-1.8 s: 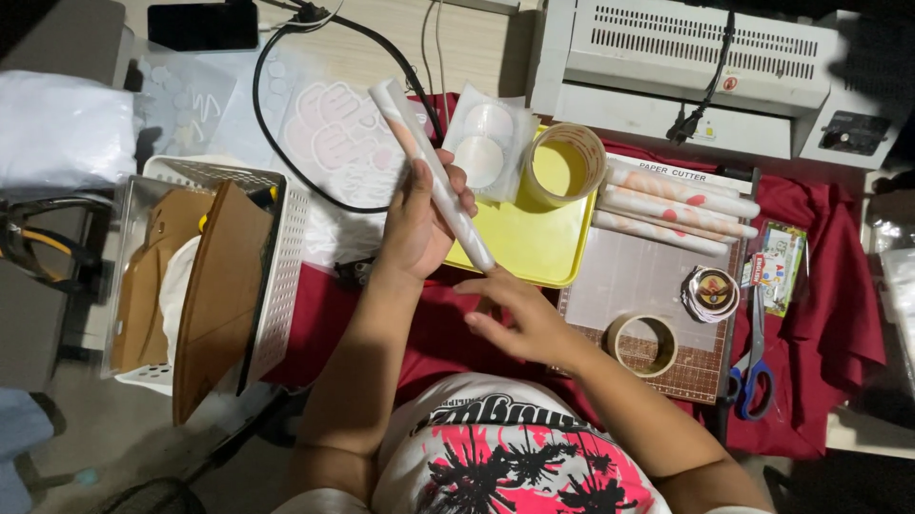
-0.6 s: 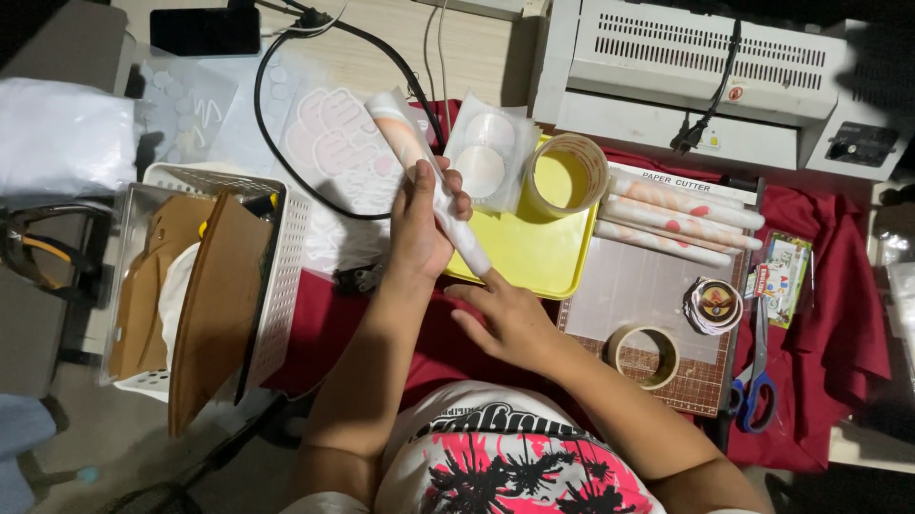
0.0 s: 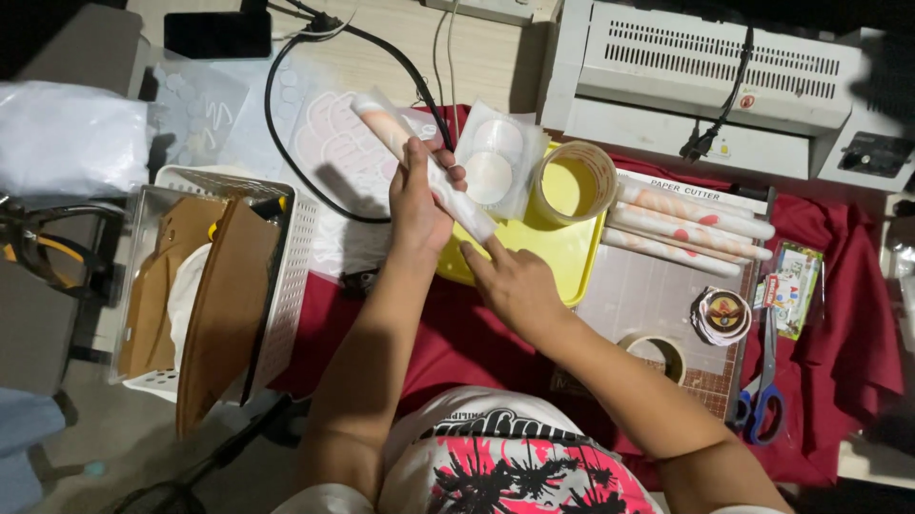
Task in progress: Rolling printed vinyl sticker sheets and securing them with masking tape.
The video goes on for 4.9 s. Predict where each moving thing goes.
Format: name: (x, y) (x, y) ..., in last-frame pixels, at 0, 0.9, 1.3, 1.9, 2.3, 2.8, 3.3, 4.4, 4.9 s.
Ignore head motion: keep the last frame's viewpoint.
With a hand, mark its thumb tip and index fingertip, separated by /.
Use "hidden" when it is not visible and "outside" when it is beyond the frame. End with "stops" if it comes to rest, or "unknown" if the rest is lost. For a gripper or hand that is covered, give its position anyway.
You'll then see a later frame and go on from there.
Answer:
rolled white and peach sticker sheet: (425, 168) (421, 163) (423, 160) (415, 172) (420, 175) (428, 180) (414, 186) (423, 190) (422, 188)
left hand: (411, 141)/(436, 145) (409, 130)/(428, 138) (414, 135)/(435, 140) (399, 136)/(416, 149) (407, 140)/(428, 146) (410, 145)/(432, 149) (406, 158)/(420, 164) (409, 164)/(433, 175) (412, 161)/(432, 172)
right hand: (483, 278)/(467, 245) (487, 268)/(479, 248) (469, 288)/(448, 266) (491, 257)/(487, 243) (487, 253)/(476, 244) (481, 256)/(487, 254) (497, 274)/(495, 274) (480, 319)/(463, 309) (455, 317)/(448, 296)

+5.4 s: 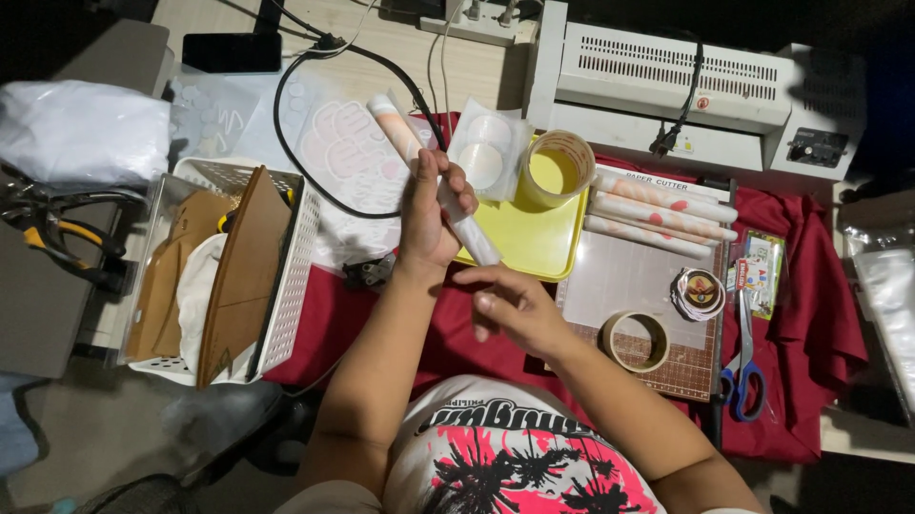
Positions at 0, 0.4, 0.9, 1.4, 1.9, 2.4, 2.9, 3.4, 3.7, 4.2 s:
rolled white and peach sticker sheet: (433, 180) (432, 180) (437, 185) (436, 178) (484, 228) (536, 281) (565, 299) (579, 295) (599, 304) (602, 289)
left hand: (419, 155)/(440, 168) (419, 155)/(438, 168) (423, 156)/(440, 170) (433, 161)/(451, 176) (503, 241)/(516, 242) (515, 252)/(544, 241) (562, 313)/(576, 305) (586, 308)/(589, 305) (606, 316)/(605, 314) (614, 305)/(607, 301)
right hand: (479, 301)/(460, 283) (484, 293)/(476, 273) (480, 312)/(468, 297) (531, 265)/(536, 236) (516, 273)/(532, 246) (576, 286)/(569, 272) (589, 311)/(582, 292) (689, 350)/(704, 343) (673, 352)/(691, 349) (656, 328)/(663, 313)

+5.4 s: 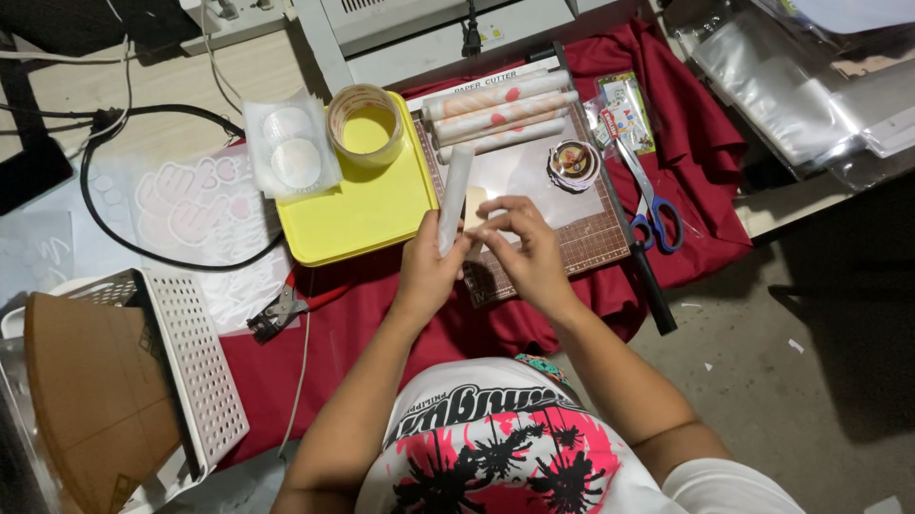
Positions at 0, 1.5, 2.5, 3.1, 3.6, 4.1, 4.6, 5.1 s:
rolled white and peach sticker sheet: (450, 217) (464, 232) (456, 237) stops
beige masking tape roll: (476, 221) (498, 247) (490, 247) (491, 248) (491, 249) (491, 250) (489, 254) (482, 251)
blue-handled scissors: (646, 197) (649, 197) (602, 248) (588, 237) (589, 237) (589, 236) (588, 241) (650, 195)
left hand: (470, 236)/(458, 227) (495, 252)/(486, 221) (484, 262)/(480, 227) stops
right hand: (482, 237)/(481, 231) (646, 233)/(669, 212) (662, 297)/(638, 229) (642, 280)/(615, 217) (641, 278)/(614, 217) (646, 268)/(617, 219) (643, 283)/(616, 216) (655, 216)/(680, 180)

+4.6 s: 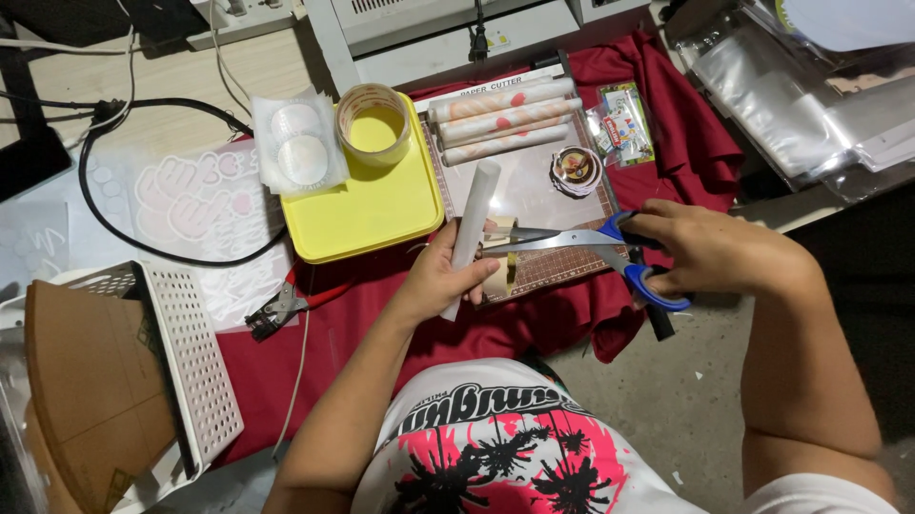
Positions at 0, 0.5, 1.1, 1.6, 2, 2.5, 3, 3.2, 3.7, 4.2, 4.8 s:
rolled white and peach sticker sheet: (467, 238) (470, 239) (490, 237) (466, 235) (462, 238) (461, 238) (438, 218) (434, 219) (432, 220) (449, 234) (455, 248)
beige masking tape roll: (499, 253) (489, 250) (507, 256) (531, 240) (539, 235) stops
blue-handled scissors: (598, 243) (654, 201) (645, 191) (646, 206) stops
left hand: (495, 267)/(493, 232) (493, 261)/(491, 228) (512, 259)/(511, 228) (487, 248)/(485, 226) (487, 253)/(481, 223) (486, 254)/(483, 217) (463, 234)/(455, 208) (455, 237)/(445, 202) (459, 234)/(439, 209) (467, 266)/(448, 198) (482, 291)/(439, 187)
right hand: (651, 286)/(625, 219) (660, 221)/(686, 187) (638, 222)/(656, 206) (557, 220)/(563, 214) (557, 209)/(569, 200) (500, 216)/(498, 216) (465, 233)/(468, 232) (450, 235)/(454, 237) (431, 247)/(454, 234) (451, 258)/(437, 227) (466, 258)/(455, 249)

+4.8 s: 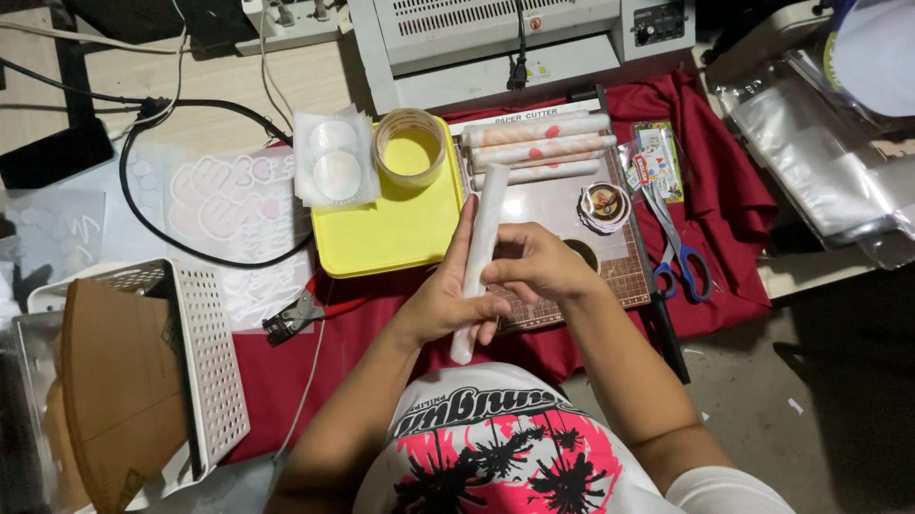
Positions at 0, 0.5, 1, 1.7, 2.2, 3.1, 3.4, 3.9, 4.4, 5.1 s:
rolled white and peach sticker sheet: (479, 261) (500, 210) (569, 158) (533, 149) hidden hidden hidden hidden hidden hidden
translucent finger-heart sticker sheet: (240, 237) (240, 237) (240, 237) (240, 237) (240, 237) (240, 237) (234, 216) (185, 209) (266, 113) (436, 149)
left hand: (503, 306)/(469, 200) (481, 250)/(485, 239) (476, 232)/(479, 216) (445, 226)/(444, 218) (419, 222)/(409, 204) (288, 193)/(271, 180) (281, 191)/(273, 180) (218, 174)/(205, 166) (345, 203)/(311, 205) (430, 241)/(442, 221)
right hand: (489, 272)/(478, 262) (504, 222)/(496, 211) (558, 175)/(560, 162) (533, 166)/(537, 141) (453, 201)/(446, 184) (357, 234)/(346, 219) (358, 229)/(348, 214) (358, 225)/(350, 212) (369, 211)/(369, 181) (487, 132)/(480, 128)

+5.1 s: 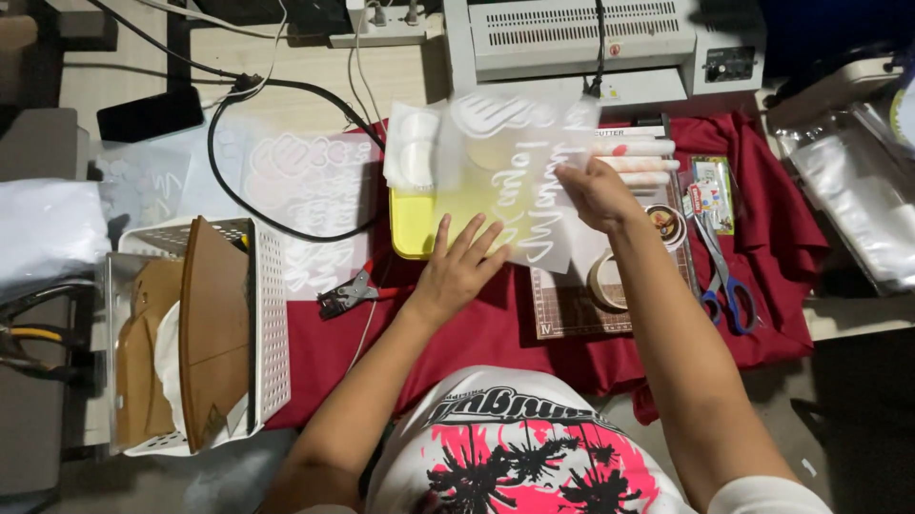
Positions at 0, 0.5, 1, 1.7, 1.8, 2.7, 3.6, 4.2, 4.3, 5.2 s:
translucent finger-heart sticker sheet: (515, 178) (490, 176) (471, 181) (470, 180) (471, 179) (468, 178) (469, 182) stops
left hand: (492, 266)/(508, 249) (489, 266)/(488, 258) (474, 254)/(481, 245) (468, 255)/(474, 241) (469, 252)/(475, 239) (468, 247)/(467, 236) (467, 254)/(464, 238) (462, 248)/(458, 232) (458, 245)/(458, 230) (451, 234)/(458, 220)
right hand: (561, 167)/(553, 162) (538, 176)/(542, 172) (520, 260)/(516, 246) (511, 258)/(504, 241) (514, 254)/(503, 235) (500, 251)/(498, 233) (507, 245)/(504, 235) (502, 237)/(504, 222) (503, 236)/(503, 226) (503, 232)/(509, 214)

